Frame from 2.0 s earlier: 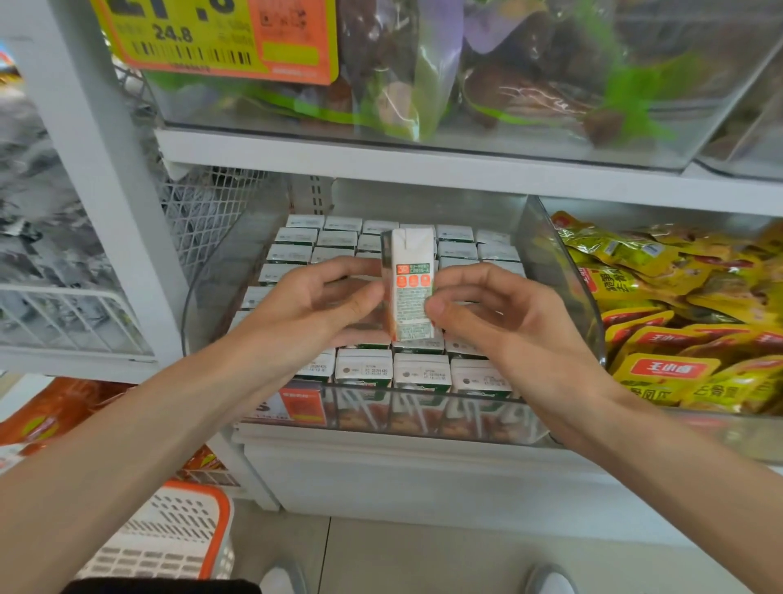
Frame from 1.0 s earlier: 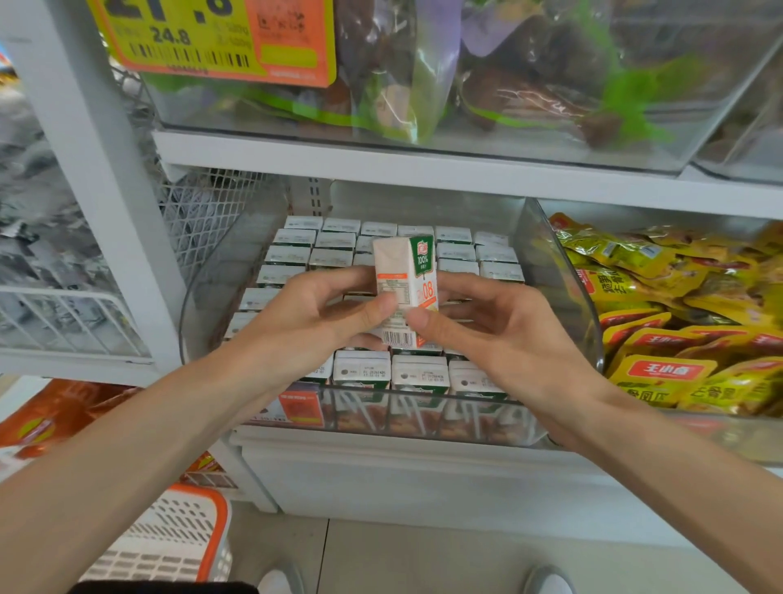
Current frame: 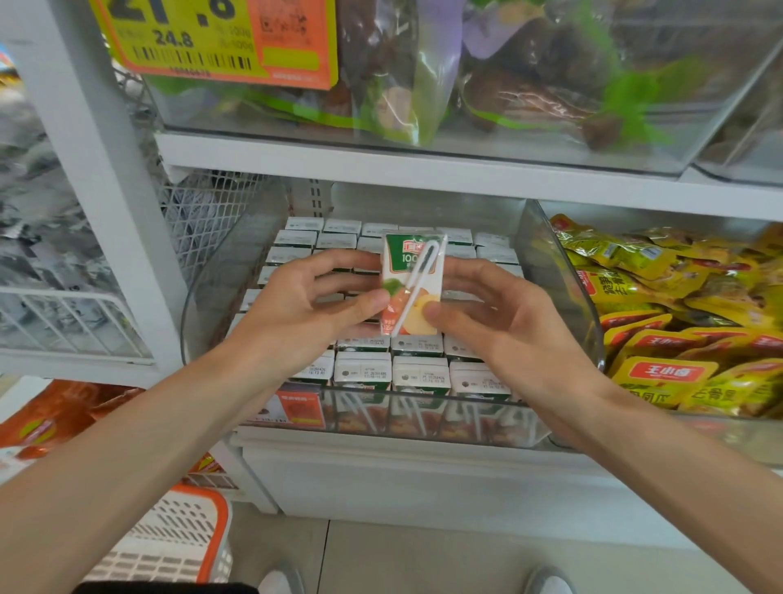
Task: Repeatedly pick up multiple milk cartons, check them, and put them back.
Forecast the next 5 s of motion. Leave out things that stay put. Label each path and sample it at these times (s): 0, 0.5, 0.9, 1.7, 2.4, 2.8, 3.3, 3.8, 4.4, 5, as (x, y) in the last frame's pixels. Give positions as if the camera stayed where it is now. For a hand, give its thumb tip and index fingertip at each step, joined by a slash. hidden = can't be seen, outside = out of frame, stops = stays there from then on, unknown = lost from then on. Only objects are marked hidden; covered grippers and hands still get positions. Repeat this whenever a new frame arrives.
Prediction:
green and white peach drink carton: (412, 285) (401, 284) (407, 291) (412, 292) (425, 300) (415, 290) (398, 305) (382, 268) (322, 252) (319, 269)
left hand: (383, 301)/(383, 266) (385, 299)/(392, 263) (403, 305)/(398, 264) (403, 324)/(390, 274) (395, 282)/(419, 249) (416, 329)/(402, 265) (409, 335)/(412, 256) (344, 316)/(324, 257) (292, 343)/(304, 320) (286, 341)/(303, 318)
right hand: (431, 310)/(431, 271) (428, 303)/(426, 286) (420, 313)/(411, 281) (423, 324)/(425, 268) (446, 275)/(440, 270) (407, 298)/(426, 273) (415, 350)/(404, 268) (398, 283)/(417, 234) (331, 240)/(321, 203) (321, 289)/(317, 270)

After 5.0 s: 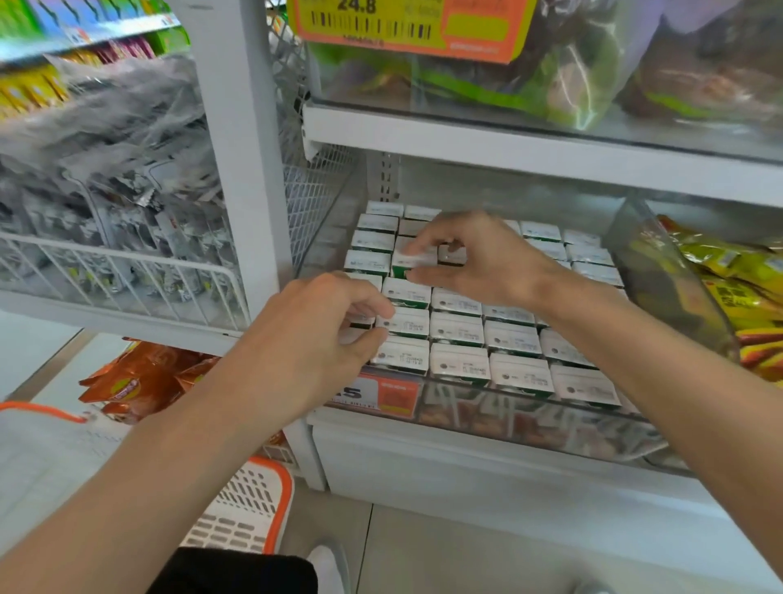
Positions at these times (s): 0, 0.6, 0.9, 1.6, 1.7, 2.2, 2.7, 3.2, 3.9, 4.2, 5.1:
green and white apple drink carton: (367, 262) (366, 260) (378, 236) (511, 302) (513, 292) (519, 307) (518, 299) (510, 300) (510, 284) (510, 295) (517, 295)
left hand: (385, 327)/(401, 306) (379, 317)/(395, 303) (381, 316)/(394, 302) (471, 289)/(496, 282) (475, 282)/(498, 275) (498, 318)/(513, 287) (482, 310)/(485, 269) (502, 312)/(507, 287) (494, 289)/(521, 294) (509, 294)/(494, 284) (488, 301)/(492, 278)
right hand: (410, 277)/(405, 257) (371, 269)/(375, 251) (385, 232)/(393, 215) (556, 290)/(540, 264) (550, 304)/(539, 284) (537, 307)/(512, 312) (551, 315)/(542, 310) (543, 312)/(525, 297) (556, 289)/(528, 288) (533, 313)/(512, 291) (544, 300)/(528, 288)

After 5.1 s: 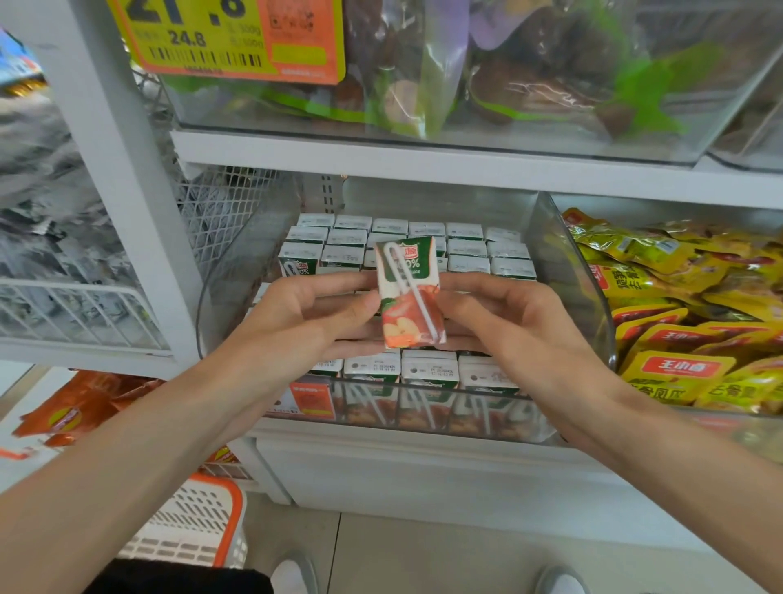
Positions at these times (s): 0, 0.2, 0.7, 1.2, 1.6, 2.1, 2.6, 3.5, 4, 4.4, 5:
green and white apple drink carton: (410, 293) (411, 288) (428, 290) (419, 291) (423, 293) (424, 298) (416, 294) (297, 234) (287, 273) (250, 313) (250, 313)
left hand: (382, 300)/(393, 279) (375, 305)/(383, 272) (391, 314)/(407, 266) (377, 285)/(396, 232) (383, 278)/(411, 252) (382, 290)/(407, 254) (416, 314)/(417, 270) (295, 350)/(305, 329) (322, 391)/(320, 371) (337, 408)/(338, 378) (350, 399)/(348, 391)
right hand: (439, 295)/(427, 285) (442, 292)/(430, 273) (437, 327)/(452, 280) (441, 276)/(440, 249) (443, 272)/(421, 285) (434, 266)/(402, 280) (401, 339)/(421, 273) (301, 230)/(316, 190) (294, 275)/(298, 260) (355, 351)/(378, 359) (428, 391)/(421, 383)

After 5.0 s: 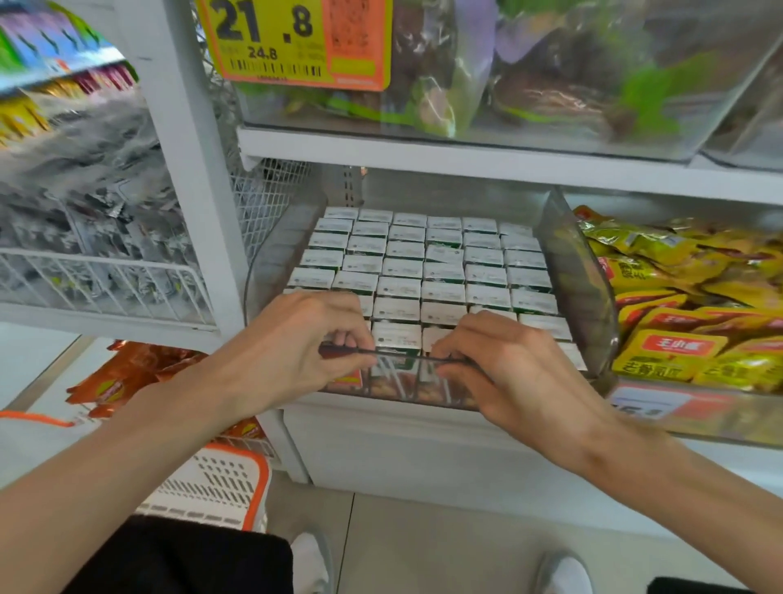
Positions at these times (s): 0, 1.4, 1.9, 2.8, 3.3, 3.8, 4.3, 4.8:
green and white apple drink carton: (328, 241) (328, 241) (328, 241) (300, 271) (302, 244) (425, 304) (413, 297) (400, 306)
clear plastic bin of cartons: (425, 305) (413, 335) stops
left hand: (378, 367)/(376, 361) (349, 431)/(341, 428) (351, 437)/(344, 421) (252, 312)/(266, 291) (249, 302)/(264, 291) (411, 303)/(425, 260) (403, 289)/(419, 286) (390, 316)/(394, 285)
right hand: (446, 364)/(441, 356) (434, 427)/(423, 420) (424, 433)/(420, 426) (303, 274)/(314, 259) (315, 243)/(322, 230) (455, 280)/(455, 271) (448, 307)/(454, 299) (417, 324)/(423, 307)

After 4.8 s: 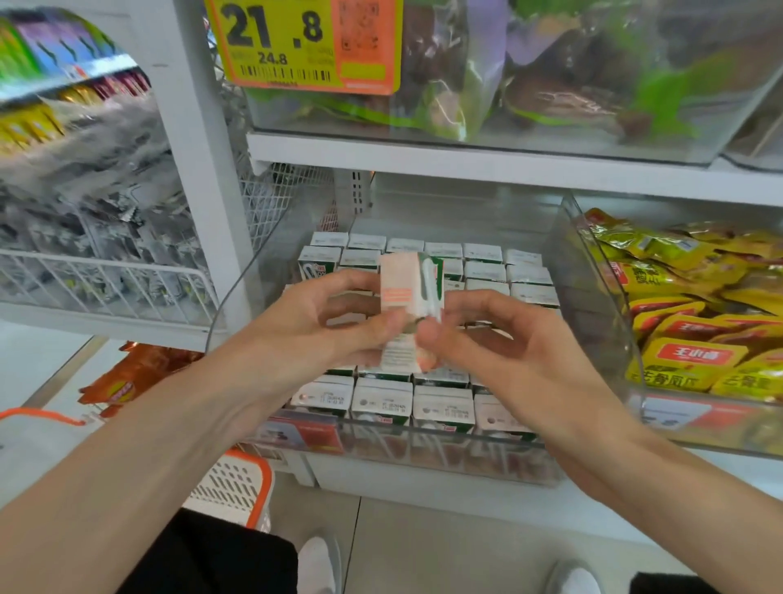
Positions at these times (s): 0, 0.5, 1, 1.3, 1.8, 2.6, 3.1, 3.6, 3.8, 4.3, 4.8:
green and white apple drink carton: (410, 312) (426, 307) (418, 302) (421, 305) (424, 295) (420, 304) (407, 304) (429, 292) (438, 306) (432, 301) (428, 289)
left hand: (400, 322)/(404, 291) (403, 317)/(417, 304) (404, 305)/(423, 293) (400, 295)/(414, 297) (392, 313)/(401, 299) (395, 303)/(411, 277) (401, 301)/(404, 273) (400, 312)/(406, 261) (406, 337)/(418, 280) (394, 282)/(411, 230) (417, 300)/(424, 241)
right hand: (428, 331)/(433, 314) (441, 340)/(443, 311) (438, 332)/(424, 311) (444, 326)/(451, 307) (457, 319)/(447, 301) (446, 312)/(442, 313) (430, 315)/(419, 308) (442, 322)/(443, 281) (450, 335)/(461, 289) (456, 293)/(444, 259) (443, 297)/(448, 268)

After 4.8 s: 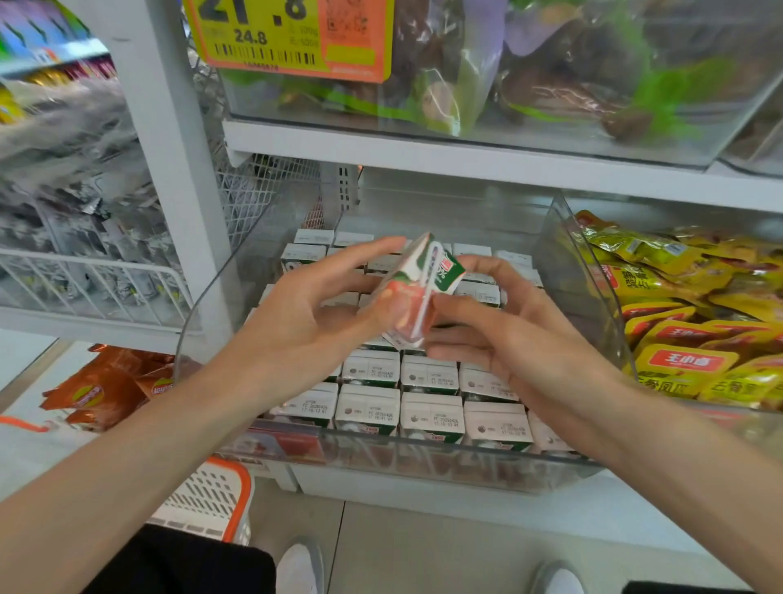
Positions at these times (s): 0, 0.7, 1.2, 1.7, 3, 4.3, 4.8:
green and white apple drink carton: (417, 291) (305, 240) (290, 271) (296, 274) stops
green and white apple drink carton: hidden hidden hidden (342, 277) (434, 309) (432, 315) (446, 314)
left hand: (405, 303)/(413, 241) (332, 371)/(332, 334) (327, 368)/(329, 337) (336, 355)/(335, 338) (417, 309)/(430, 302) (428, 335)/(439, 301) (419, 331)/(432, 301)
right hand: (432, 300)/(438, 270) (316, 240)/(322, 207) (299, 274)/(293, 258) (344, 284)/(349, 264) (467, 318)/(472, 310) (453, 320)/(438, 320) (474, 317)/(471, 313)

